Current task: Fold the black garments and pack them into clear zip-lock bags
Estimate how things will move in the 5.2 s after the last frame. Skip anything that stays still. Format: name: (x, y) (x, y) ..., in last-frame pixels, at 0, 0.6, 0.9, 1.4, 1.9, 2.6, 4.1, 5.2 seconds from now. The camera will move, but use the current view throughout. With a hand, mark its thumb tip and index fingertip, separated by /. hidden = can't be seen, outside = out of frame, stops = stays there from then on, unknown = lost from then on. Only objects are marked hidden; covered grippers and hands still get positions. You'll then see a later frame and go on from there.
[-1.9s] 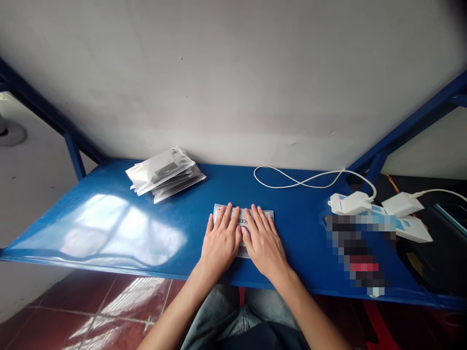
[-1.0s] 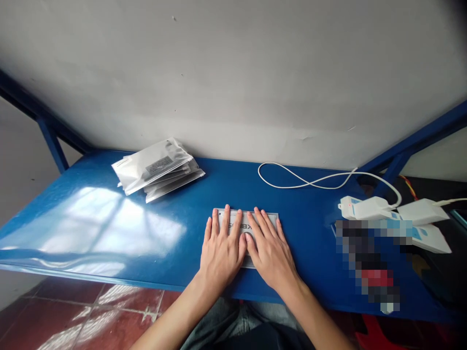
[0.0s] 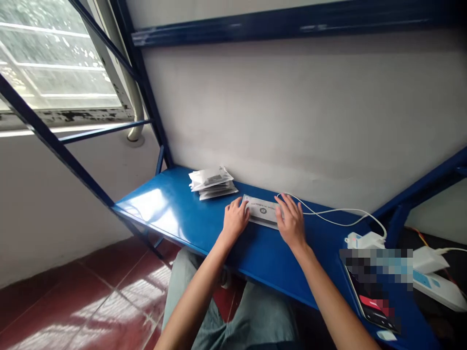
left hand: (249, 209)/(248, 202) (234, 233)/(237, 216) (235, 232)/(237, 214) (246, 236)/(245, 218) (243, 233)/(240, 213) unknown
right hand: (277, 211)/(275, 200) (274, 249)/(280, 231) (276, 249)/(281, 232) (275, 249)/(283, 231) (275, 249)/(290, 229) (275, 249)/(285, 232) (276, 249)/(282, 233) (266, 208)/(269, 199)

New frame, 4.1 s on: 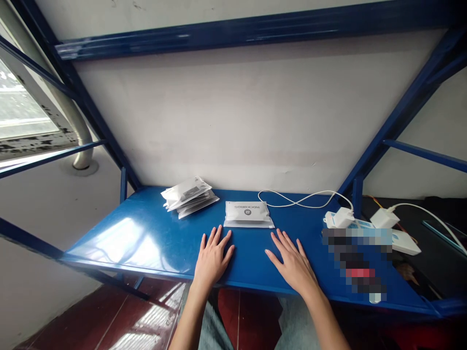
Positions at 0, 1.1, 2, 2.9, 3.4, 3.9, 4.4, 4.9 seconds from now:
frosted zip-lock bag: (248, 214) (248, 213) (251, 257) (260, 245) (262, 241) (256, 228) (252, 213) (252, 213)
black fabric garment: hidden hidden hidden hidden hidden (254, 245) (278, 257) (278, 258)
left hand: (232, 247)/(231, 231) (247, 214)/(246, 204) (271, 296)/(274, 282) (226, 258)/(225, 259) (250, 247)/(249, 250) (250, 235)/(253, 225) (243, 214)/(245, 205) (300, 283)/(288, 247)
right hand: (267, 252)/(270, 233) (250, 211)/(251, 202) (290, 294)/(276, 275) (298, 261)/(294, 259) (260, 269)/(252, 249) (259, 247)/(251, 239) (292, 280)/(290, 274) (296, 274)/(300, 238)

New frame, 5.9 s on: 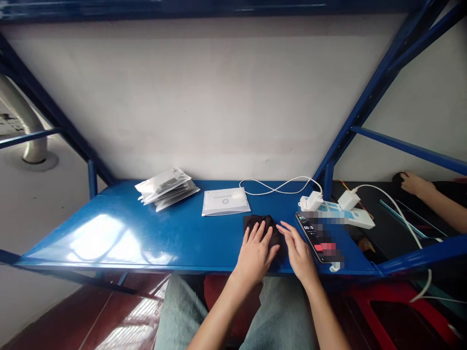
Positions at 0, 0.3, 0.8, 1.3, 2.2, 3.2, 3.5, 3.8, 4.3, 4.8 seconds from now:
black fabric garment: (263, 241) (261, 238) (242, 235) (225, 233) (229, 217) (225, 239) (225, 237) (227, 245) (228, 236) (224, 237)
left hand: (280, 249)/(274, 228) (247, 227)/(251, 216) (236, 250)/(227, 227) (186, 233)/(187, 215) (215, 219)/(215, 215) (201, 251)/(203, 252) (225, 253)/(226, 230) (215, 247)/(218, 228) (210, 205)/(214, 200) (222, 233)/(226, 218)
right hand: (287, 233)/(280, 223) (272, 240)/(268, 228) (272, 241)/(265, 231) (272, 240)/(265, 231) (262, 217)/(261, 216) (279, 260)/(269, 253) (251, 257)/(244, 235) (262, 257)/(252, 240) (261, 203)/(256, 199) (230, 238)/(233, 220)

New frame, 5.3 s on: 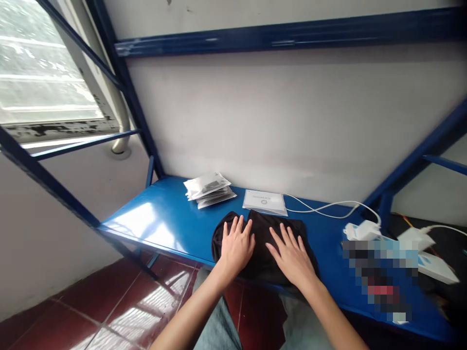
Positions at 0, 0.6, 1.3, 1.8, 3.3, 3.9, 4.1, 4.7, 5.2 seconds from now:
black fabric garment: (262, 248) (254, 255) stops
frosted zip-lock bag: (207, 184) (207, 184) (249, 200) (288, 245) (275, 236) (282, 240) (284, 237) (273, 233) (270, 228)
black fabric garment: hidden hidden hidden hidden hidden hidden hidden (269, 247) (279, 261)
left hand: (252, 235)/(251, 220) (189, 188)/(186, 186) (246, 188)/(251, 193) (282, 244)/(283, 236) (303, 253)/(301, 253) (268, 258)/(265, 250) (269, 243)/(269, 242) (255, 223)/(250, 213) (252, 219)/(250, 211)
right hand: (267, 246)/(270, 229) (223, 179)/(225, 177) (278, 202)/(274, 199) (308, 250)/(304, 236) (312, 250)/(309, 256) (318, 263)/(311, 261) (300, 268)/(286, 259) (274, 250)/(268, 234) (307, 264)/(290, 259)

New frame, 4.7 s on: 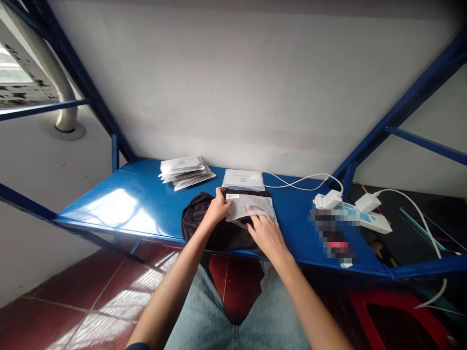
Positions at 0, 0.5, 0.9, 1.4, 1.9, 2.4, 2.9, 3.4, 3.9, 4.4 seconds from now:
frosted zip-lock bag: (250, 209) (247, 205) (250, 180) (243, 177) stops
black fabric garment: (246, 223) (254, 233) (252, 222) (252, 222) (252, 222) (256, 227) (264, 225) (245, 214) (239, 220) (234, 217)
left hand: (232, 201)/(228, 192) (229, 198)/(228, 190) (230, 179)/(235, 168) (234, 181)/(236, 174) (255, 215)/(253, 211) (260, 240)/(260, 221) (272, 225)/(274, 211) (224, 209)/(223, 204) (220, 218)/(218, 203) (211, 199)/(210, 196)
right hand: (250, 224)/(244, 210) (278, 233)/(263, 231) (266, 176)/(265, 171) (242, 183)/(243, 175) (265, 205)/(262, 200) (264, 227)/(262, 223) (276, 214)/(276, 212) (276, 216)/(275, 214) (274, 217)/(273, 213) (273, 209)/(274, 209)

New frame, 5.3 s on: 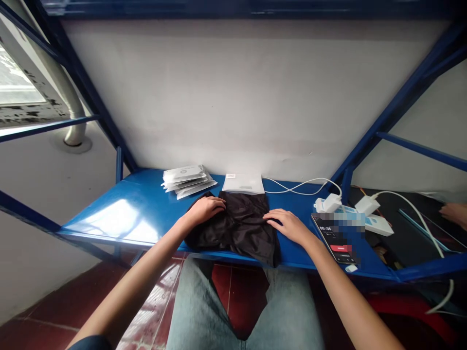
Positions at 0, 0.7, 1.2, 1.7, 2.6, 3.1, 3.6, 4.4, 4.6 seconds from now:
black fabric garment: (237, 226) (234, 223) (232, 226) (233, 227) (226, 236) stops
frosted zip-lock bag with black garment: (183, 174) (183, 174) (183, 174) (183, 174) (184, 176) (196, 166) (252, 222) (247, 217) (248, 216)
left hand: (223, 208)/(226, 207) (228, 222)/(228, 208) (221, 218)/(221, 206) (210, 219)/(206, 209) (178, 178)/(178, 172) (186, 165)/(190, 157) (250, 237)/(254, 219) (274, 236)/(271, 234) (273, 236)/(272, 235)
right hand: (268, 220)/(263, 218) (237, 238)/(242, 220) (226, 218)/(230, 205) (253, 221)/(254, 208) (186, 174)/(191, 168) (208, 167)/(210, 156) (278, 231)/(269, 221) (277, 232)/(274, 236) (277, 232)/(275, 236)

